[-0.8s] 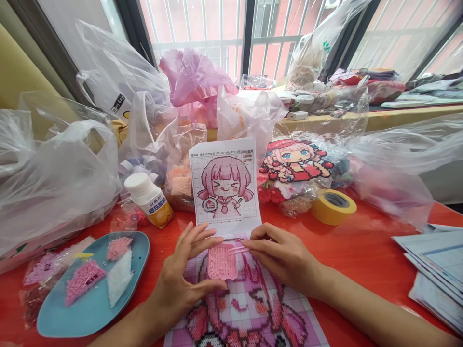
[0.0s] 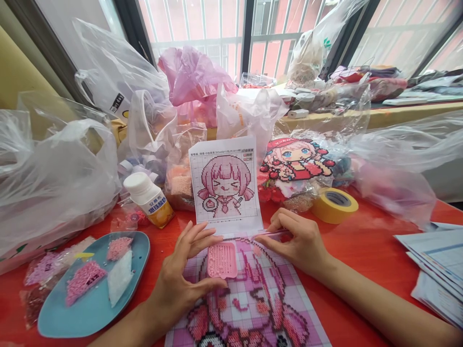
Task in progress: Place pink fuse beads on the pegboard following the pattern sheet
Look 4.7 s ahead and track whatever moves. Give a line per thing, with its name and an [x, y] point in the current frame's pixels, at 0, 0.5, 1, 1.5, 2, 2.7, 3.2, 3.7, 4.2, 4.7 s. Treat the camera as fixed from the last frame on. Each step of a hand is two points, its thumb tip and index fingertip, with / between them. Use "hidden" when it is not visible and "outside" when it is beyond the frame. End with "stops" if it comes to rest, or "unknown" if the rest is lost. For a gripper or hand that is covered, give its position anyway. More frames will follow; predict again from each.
pink tweezers: [265, 234] [264, 236] [264, 236] [254, 232] [241, 249] [244, 247] [267, 239] [270, 234] stops
left hand: [227, 285]/[206, 223] [225, 283]/[205, 223] [227, 284]/[206, 222] [227, 284]/[207, 223] [228, 285]/[208, 223] [228, 284]/[208, 223] [226, 283]/[205, 222] [224, 282]/[203, 224] [222, 275]/[202, 223] [223, 273]/[203, 221]
right hand: [256, 234]/[274, 237] [254, 235]/[275, 237] [254, 236]/[274, 238] [261, 234]/[254, 231] [255, 247]/[243, 245] [256, 247]/[248, 246] [256, 240]/[271, 241] [259, 235]/[277, 236] stops

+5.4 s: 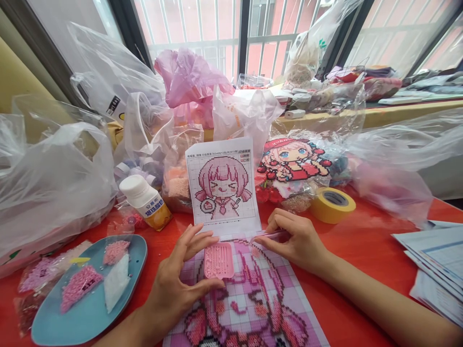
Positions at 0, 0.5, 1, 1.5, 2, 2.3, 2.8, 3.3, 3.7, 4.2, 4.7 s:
pink tweezers: [267, 235] [265, 237] [265, 238] [264, 238] [261, 234] [242, 249] [240, 250] [257, 237] [264, 238] stops
left hand: [221, 280]/[201, 224] [222, 280]/[201, 225] [222, 280]/[202, 224] [223, 280]/[203, 224] [223, 282]/[204, 224] [227, 289]/[206, 225] [225, 293]/[202, 227] [226, 287]/[204, 225] stops
right hand: [256, 236]/[274, 239] [254, 238]/[272, 240] [254, 239]/[271, 240] [254, 239]/[269, 240] [257, 234]/[265, 235] [254, 250]/[243, 246] [253, 251]/[239, 246] [259, 237]/[259, 239] [253, 237]/[273, 239] stops

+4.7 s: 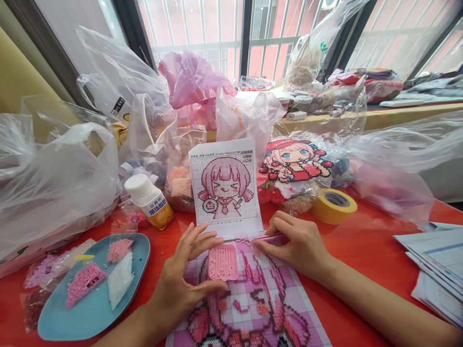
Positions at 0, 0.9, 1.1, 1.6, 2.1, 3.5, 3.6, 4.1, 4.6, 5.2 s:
pink tweezers: [266, 238] [248, 249] [250, 251] [248, 251] [247, 255] [246, 255] [245, 255] [248, 252] [245, 256] [267, 236]
right hand: [255, 237]/[274, 239] [254, 251]/[250, 246] [254, 253]/[250, 249] [254, 251]/[250, 247] [253, 256]/[248, 254] [252, 256]/[248, 254] [251, 258]/[247, 255] [254, 252]/[250, 248] [250, 258]/[248, 255] [257, 235]/[275, 237]

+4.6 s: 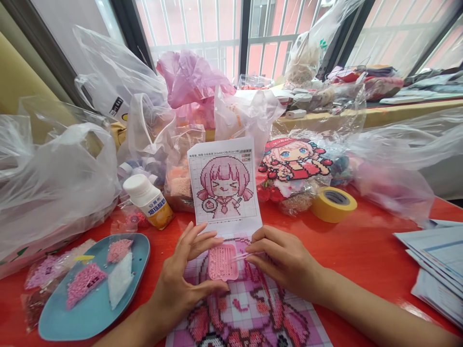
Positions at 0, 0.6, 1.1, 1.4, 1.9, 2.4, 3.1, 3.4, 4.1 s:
pink tweezers: [245, 255] [267, 235] [266, 236] [266, 236] [266, 236] [263, 230] [248, 254] [247, 254] [268, 231]
left hand: [229, 288]/[208, 224] [228, 283]/[206, 222] [227, 285]/[205, 222] [228, 284]/[206, 222] [229, 285]/[207, 223] [228, 284]/[207, 223] [228, 285]/[206, 223] [228, 286]/[206, 223] [225, 275]/[202, 220]
right hand: [250, 257]/[248, 255] [257, 235]/[275, 236] [255, 235]/[275, 237] [256, 235]/[275, 237] [255, 236]/[274, 238] [259, 231]/[266, 233] [252, 256]/[250, 252] [251, 256]/[250, 253] [259, 232]/[273, 236]

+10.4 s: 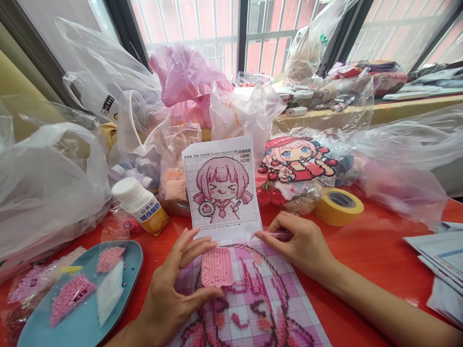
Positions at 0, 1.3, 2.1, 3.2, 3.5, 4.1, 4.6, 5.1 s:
small pink bead tray: [217, 268] [217, 267] [216, 266] [201, 247] [202, 247] [203, 248] [206, 251] [210, 254]
left hand: [220, 286]/[197, 229] [219, 285]/[197, 228] [219, 285]/[197, 228] [200, 259]/[179, 224] [201, 258]/[179, 223] [203, 260]/[181, 225] [206, 261]/[184, 225] [210, 267]/[188, 226]
right hand: [257, 231]/[275, 239] [258, 231]/[275, 238] [257, 236]/[275, 242] [262, 229]/[277, 238] [262, 230]/[277, 238] [260, 232]/[276, 242] [259, 233]/[275, 243] [259, 241]/[275, 246]

